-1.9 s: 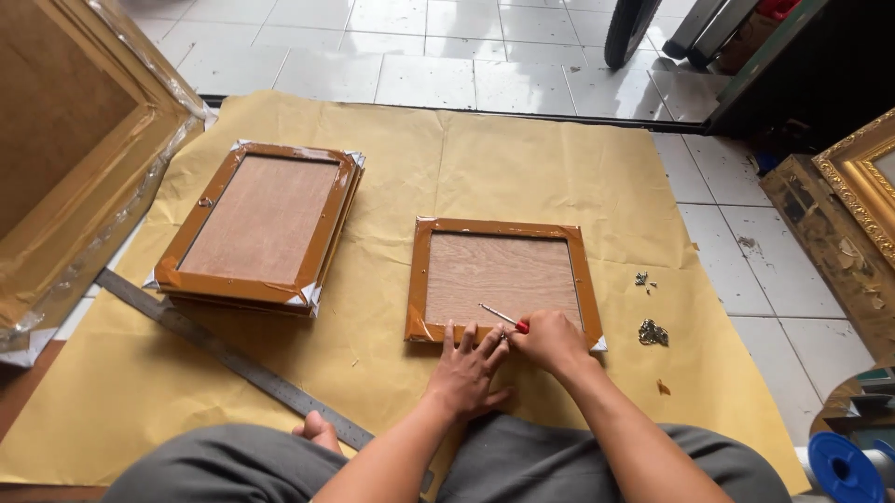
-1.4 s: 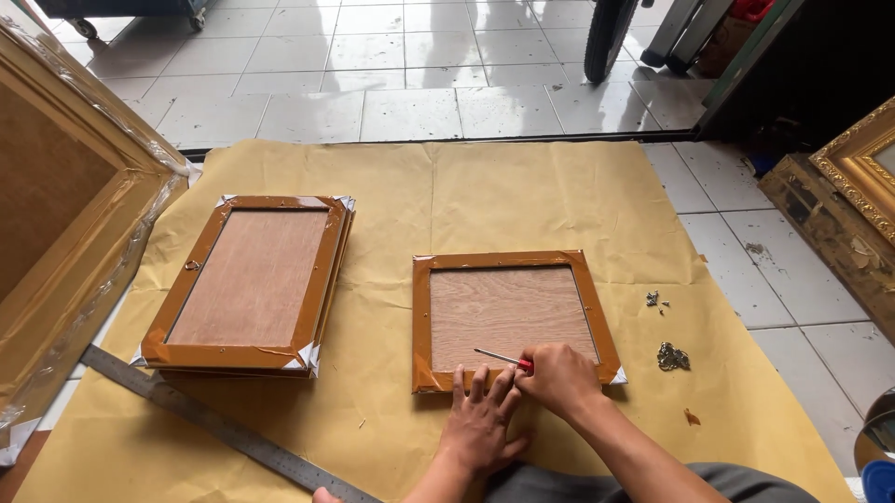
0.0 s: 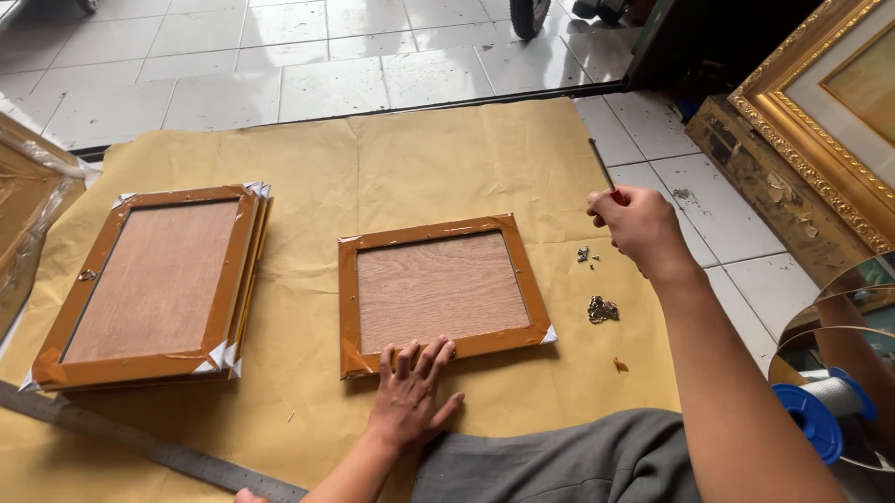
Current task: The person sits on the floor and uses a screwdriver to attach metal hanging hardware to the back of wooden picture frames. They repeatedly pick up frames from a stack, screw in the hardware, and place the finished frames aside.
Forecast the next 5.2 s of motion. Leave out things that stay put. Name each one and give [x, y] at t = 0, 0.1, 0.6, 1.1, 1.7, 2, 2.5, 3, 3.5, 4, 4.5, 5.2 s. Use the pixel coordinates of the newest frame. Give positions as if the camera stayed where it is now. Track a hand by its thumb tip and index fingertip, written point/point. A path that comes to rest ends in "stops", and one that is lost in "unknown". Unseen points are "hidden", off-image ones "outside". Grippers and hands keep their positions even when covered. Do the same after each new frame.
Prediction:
red and clear handled screwdriver: [617, 197] [637, 215] [615, 252] [601, 250] [481, 349] [471, 366] [477, 346] [632, 278] [626, 280] [583, 291] [496, 371] [505, 338]
small metal hanger: [447, 350] [447, 350] [447, 350] [447, 350] [447, 350] hidden hidden hidden [600, 304] hidden hidden hidden
left hand: [463, 398]/[450, 345] [463, 396]/[452, 342] [462, 392]/[453, 335] [456, 393]/[448, 337] [446, 405]/[443, 356] [442, 412]/[442, 362] [453, 402]/[442, 353] [454, 392]/[446, 343] [457, 387]/[451, 336] [453, 391]/[445, 343] [386, 373]/[356, 331] [390, 340]/[356, 314]
right hand: [594, 197]/[589, 217] [616, 211]/[610, 226] [602, 246]/[600, 261] [595, 248]/[593, 263] [474, 357]/[462, 330] [459, 379]/[442, 356] [463, 357]/[465, 354] [610, 298]/[607, 296] [616, 304]/[612, 296] [571, 300]/[579, 306] [491, 390]/[497, 392] [493, 351]/[509, 360]

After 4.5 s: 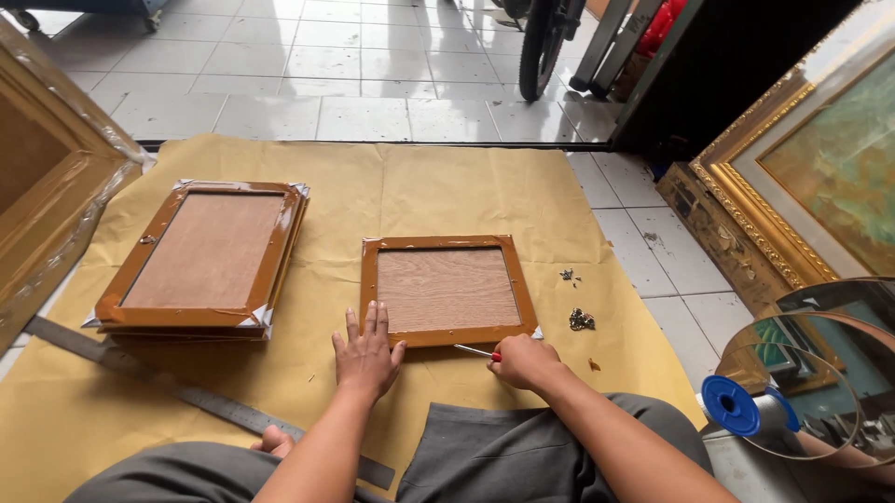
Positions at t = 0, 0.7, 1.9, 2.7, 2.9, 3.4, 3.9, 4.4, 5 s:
red and clear handled screwdriver: [495, 356] [505, 330] [485, 377] stops
brown picture frame with wavy-grain backing: [446, 288] [446, 288] [464, 263] outside outside outside outside outside outside
left hand: [404, 345]/[382, 308] [408, 320]/[380, 298] [382, 282]/[372, 276] outside outside outside outside outside [711, 381]/[727, 350]
right hand: [494, 364]/[497, 369] [497, 334]/[509, 342] [553, 275]/[550, 295] outside outside outside outside outside [769, 432]/[756, 430]

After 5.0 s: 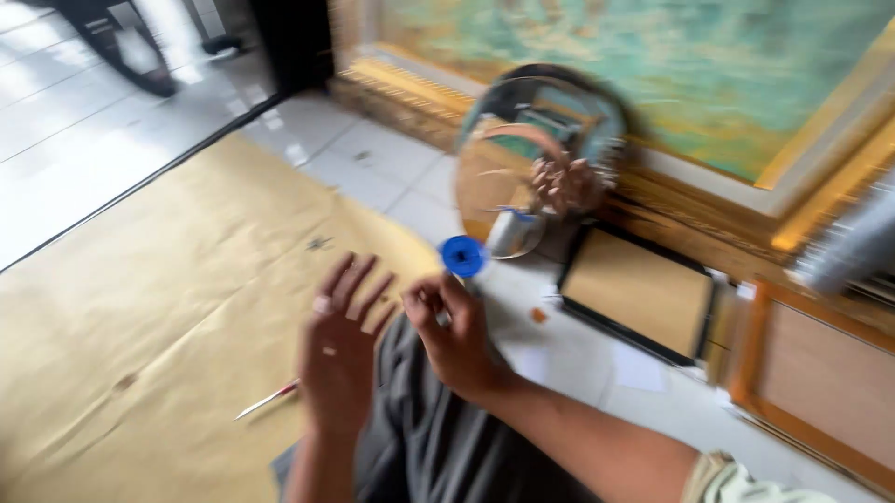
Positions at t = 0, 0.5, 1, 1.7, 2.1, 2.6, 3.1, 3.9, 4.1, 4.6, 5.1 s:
brown picture frame with four white corners: outside outside outside outside outside outside outside outside outside outside [91, 389]
left hand: [327, 303]/[348, 255] outside [150, 500]/[122, 479] outside/[140, 487] outside outside outside outside outside outside [10, 459]/[48, 461]
right hand: [409, 295]/[408, 297] [166, 357]/[167, 355] [216, 394]/[230, 391] [234, 382]/[252, 386] [248, 387]/[263, 386] [191, 442]/[209, 441] outside outside outside [134, 321]/[140, 334] [227, 285]/[225, 294]

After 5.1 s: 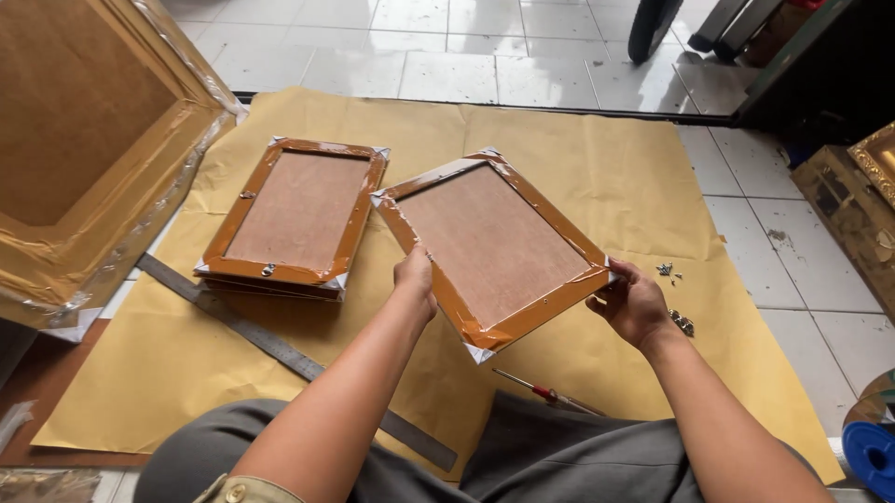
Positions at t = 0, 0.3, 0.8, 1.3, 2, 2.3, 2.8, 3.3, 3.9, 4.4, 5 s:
red and clear handled screwdriver: [545, 394] [545, 394] [545, 394] [545, 394] [535, 331] [536, 268] [545, 277] [538, 286] stops
brown picture frame with four white corners: [491, 247] [476, 235] [498, 240] [507, 263] stops
left hand: [422, 244]/[421, 259] [418, 258]/[411, 274] [461, 289]/[461, 306] [485, 308]/[492, 325] [468, 344]/[465, 306] [499, 360]/[486, 310] [522, 376]/[519, 315] unknown
right hand: [611, 258]/[601, 262] [566, 265]/[555, 267] [570, 282]/[573, 255] [582, 279]/[585, 270] [534, 354]/[536, 339] [548, 295]/[554, 270] [550, 263]/[569, 245] [545, 274]/[562, 257] [532, 281]/[561, 273] [535, 280]/[570, 284] [544, 278]/[564, 269]

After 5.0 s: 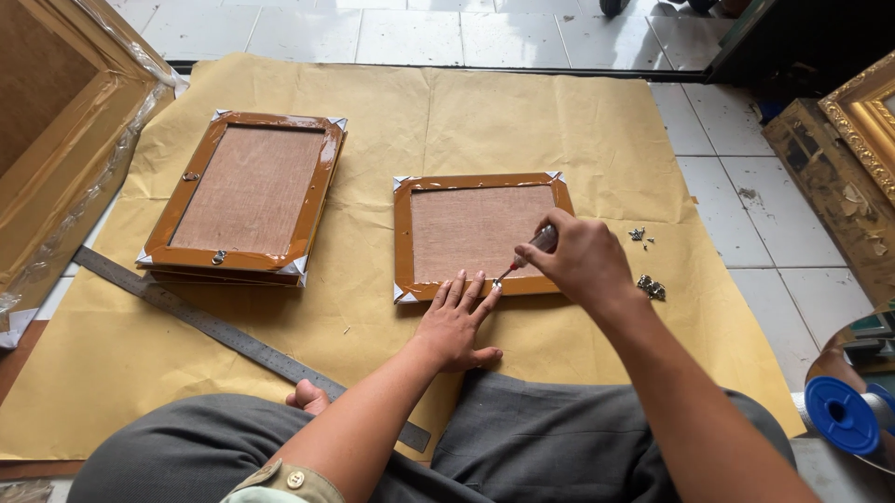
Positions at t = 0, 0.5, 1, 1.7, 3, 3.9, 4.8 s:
right hand: [520, 251]/[541, 240] [509, 243]/[535, 245] [508, 269]/[504, 262] [509, 246]/[525, 241] [517, 251]/[525, 246] [507, 258]/[525, 245] [497, 232]/[539, 239]

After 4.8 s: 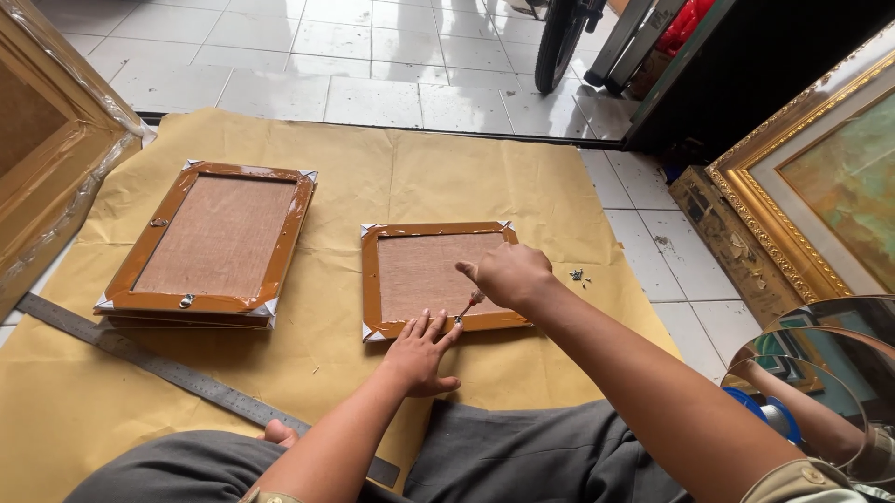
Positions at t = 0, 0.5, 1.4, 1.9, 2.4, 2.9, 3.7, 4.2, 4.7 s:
red and clear handled screwdriver: [477, 296] [469, 299] [464, 299] [470, 299] [459, 298] [462, 307] [470, 299] [473, 298] [461, 310]
right hand: [457, 269]/[492, 275] [470, 285]/[467, 302] [463, 288]/[462, 305] [449, 268]/[483, 279] [457, 293]/[449, 299] [455, 276]/[468, 278] [434, 262]/[475, 209] [469, 299]/[471, 294] [414, 275]/[452, 216]

